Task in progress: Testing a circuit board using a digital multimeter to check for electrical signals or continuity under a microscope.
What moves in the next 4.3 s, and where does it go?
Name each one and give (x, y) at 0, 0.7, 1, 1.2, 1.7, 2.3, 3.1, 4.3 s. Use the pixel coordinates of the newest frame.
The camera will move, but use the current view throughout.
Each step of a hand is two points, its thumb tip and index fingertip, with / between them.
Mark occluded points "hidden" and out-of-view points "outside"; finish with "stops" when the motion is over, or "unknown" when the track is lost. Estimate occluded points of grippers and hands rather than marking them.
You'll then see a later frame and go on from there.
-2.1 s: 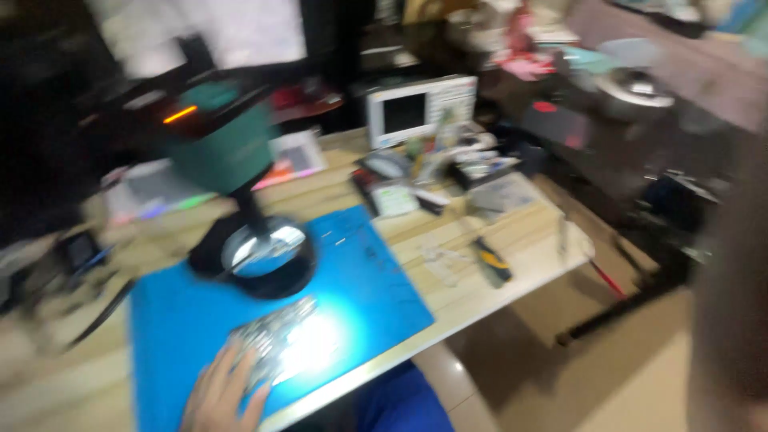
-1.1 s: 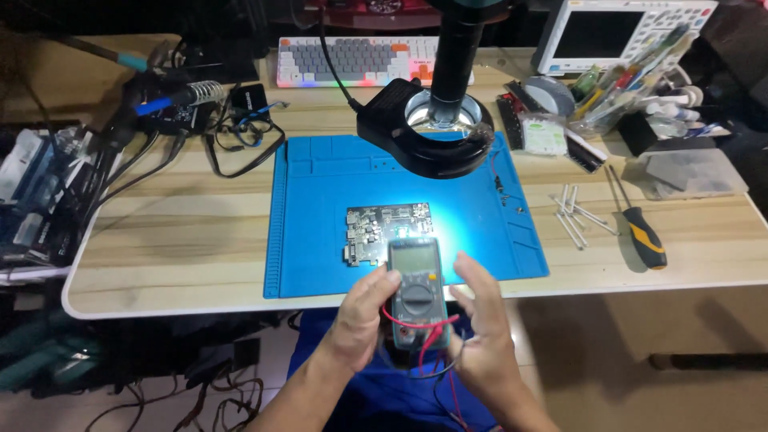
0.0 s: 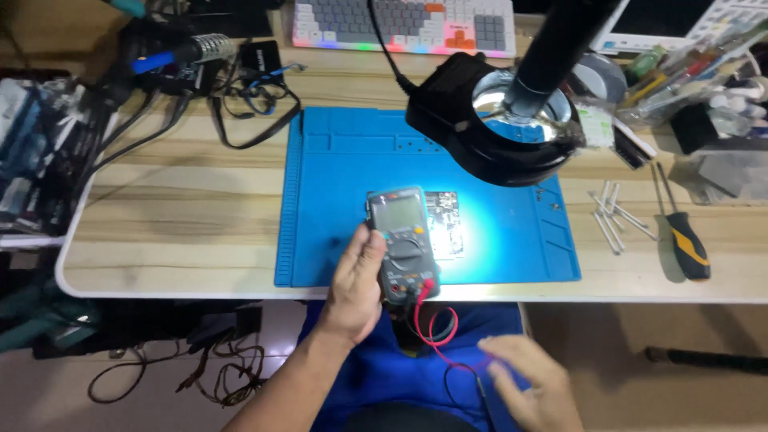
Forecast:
teal digital multimeter: (403, 245) (417, 258) (413, 256) (413, 257) (412, 258) (370, 267) (397, 302) (344, 161)
graphics card circuit board: (430, 224) (430, 224) (430, 224) (430, 224) (430, 224) (430, 224) (430, 224) (413, 224)
left hand: (375, 236)/(381, 220) (421, 285)/(419, 234) (416, 286)/(414, 237) (413, 289)/(414, 235) (410, 288)/(413, 237) (383, 276)/(391, 244) (405, 313)/(405, 278) (353, 178)/(345, 149)
right hand: (491, 367)/(482, 343) (427, 277)/(430, 265) (421, 275)/(429, 277) (419, 273)/(431, 287) (422, 272)/(427, 288) (408, 301)/(402, 275) (435, 276)/(432, 265) (430, 261)/(442, 239)

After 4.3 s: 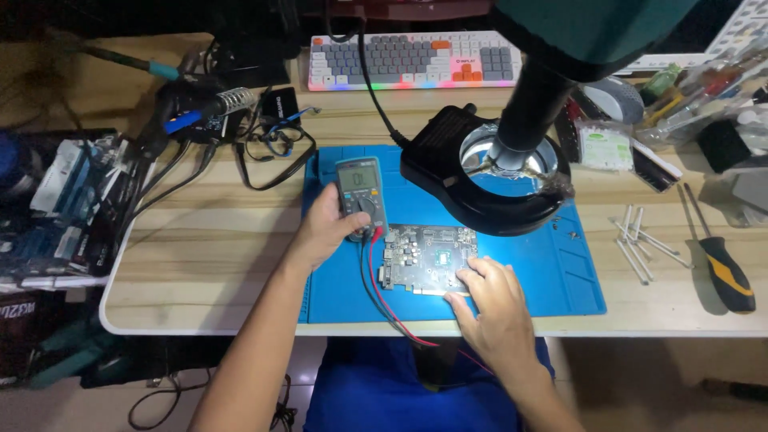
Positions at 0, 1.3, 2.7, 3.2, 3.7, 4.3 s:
red test probe with lead: hidden hidden (552, 418) outside (552, 417) (458, 429)
left hand: (369, 215)/(362, 187) (353, 245)/(336, 215) (475, 416)/(488, 397) outside (371, 422)/(364, 382) outside
right hand: (448, 296)/(460, 273) outside/(567, 402) (545, 420)/(534, 411) outside (539, 408)/(532, 404) (450, 422)/outside

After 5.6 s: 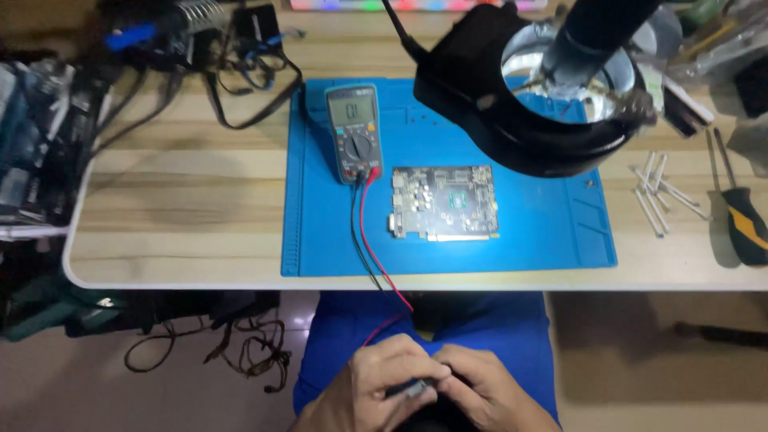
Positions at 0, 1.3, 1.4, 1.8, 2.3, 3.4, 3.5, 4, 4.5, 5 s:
red test probe with lead: (449, 377) (460, 306) (457, 306) (457, 305) (448, 306) stops
black test probe with lead: (409, 391) (389, 304) (387, 304) (383, 302) (383, 304) (383, 302) stops
left hand: (434, 393)/(447, 372) (404, 298)/(408, 280) (403, 298)/(406, 279) stops
right hand: (437, 381)/(433, 384) (448, 304)/(442, 283) (444, 304)/(438, 283) (440, 305)/(437, 287) (436, 307)/(432, 288) (435, 306)/(430, 288) (436, 305)/(430, 288) (435, 305)/(430, 288) (435, 305)/(429, 288) (441, 314)/(433, 298)

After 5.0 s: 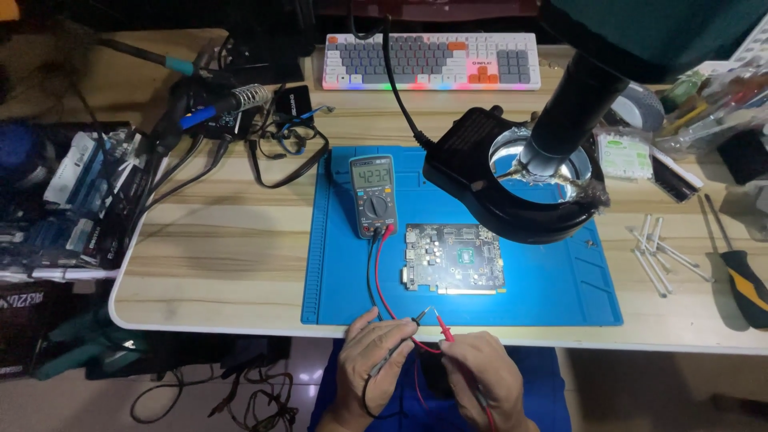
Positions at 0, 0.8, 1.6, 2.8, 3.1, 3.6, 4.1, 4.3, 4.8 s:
red test probe with lead: (458, 354) (444, 338) (449, 346) (466, 350) stops
black test probe with lead: (397, 343) (400, 372) (415, 370) stops
left hand: (409, 343)/(413, 328) (415, 370)/(420, 354) (420, 362)/(426, 343) (376, 241)/(371, 232) stops
right hand: (449, 363)/(442, 346) (448, 336)/(433, 316) (448, 324)/(443, 338) (453, 318)/(450, 338) (450, 321)/(448, 343) stops

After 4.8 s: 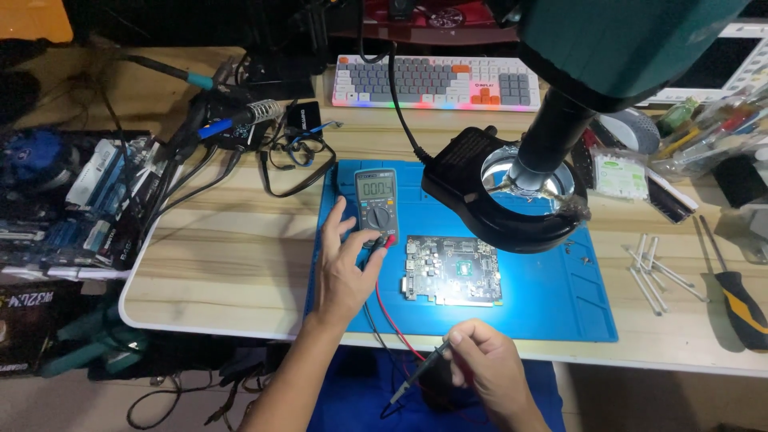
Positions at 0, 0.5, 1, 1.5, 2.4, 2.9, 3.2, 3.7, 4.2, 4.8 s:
red test probe with lead: (462, 362) (463, 365) (453, 375) (462, 387) (531, 401) (539, 298) (539, 291) (540, 290) (543, 300) (547, 301)
black test probe with lead: (419, 373) (419, 378) (416, 394) (416, 401) (370, 289) (377, 288) (376, 290) (370, 293) stops
left hand: (382, 251)/(377, 239) (385, 307)/(383, 296) (432, 406)/(433, 378) (429, 397)/(434, 379) (382, 286)/(390, 277) (388, 288)/(394, 276) (389, 287)/(396, 274) (384, 291)/(394, 275) (394, 288)/(393, 282) (395, 289)/(390, 279)
right hand: (451, 331)/(447, 353) (452, 334)/(449, 351) (445, 344)/(443, 359) (462, 355)/(447, 367) (529, 401)/(541, 365) (522, 282)/(521, 266) (521, 277)/(518, 259) (529, 278)/(519, 265) (523, 285)/(518, 280) (532, 285)/(526, 273)

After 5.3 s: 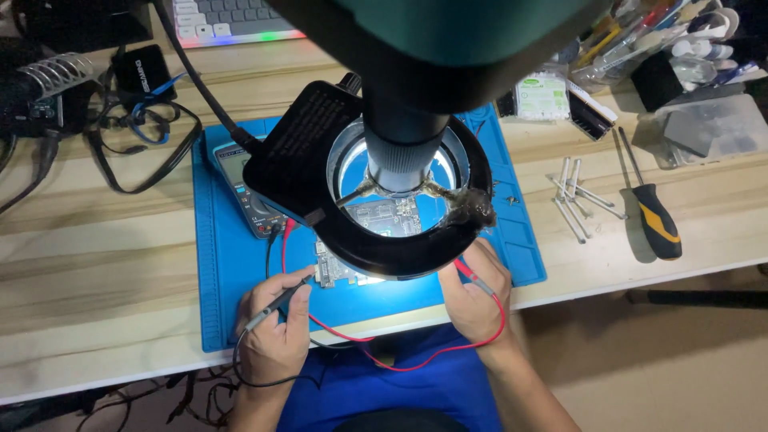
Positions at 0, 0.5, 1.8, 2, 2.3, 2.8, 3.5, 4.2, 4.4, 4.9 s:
red test probe with lead: (472, 276) (472, 275) (468, 284) (470, 283) (471, 282) (473, 283) (469, 260) (437, 281) (435, 282) (445, 283)
black test probe with lead: (277, 304) (279, 304) (300, 326) (299, 327) (298, 329) (300, 330) (300, 333) stops
left hand: (305, 290)/(298, 275) (306, 290)/(303, 275) (318, 292)/(317, 301) (321, 294)/(318, 301) (322, 296)/(319, 300) (322, 296)/(319, 301) stops
right hand: (452, 252)/(451, 266) (450, 254)/(443, 252) (439, 258)/(438, 258) (445, 261)/(439, 257) (444, 260)/(438, 244) (449, 261)/(440, 249) (434, 231)/(439, 215) (446, 250)/(433, 232) (441, 252)/(433, 246) (432, 261)/(433, 260)

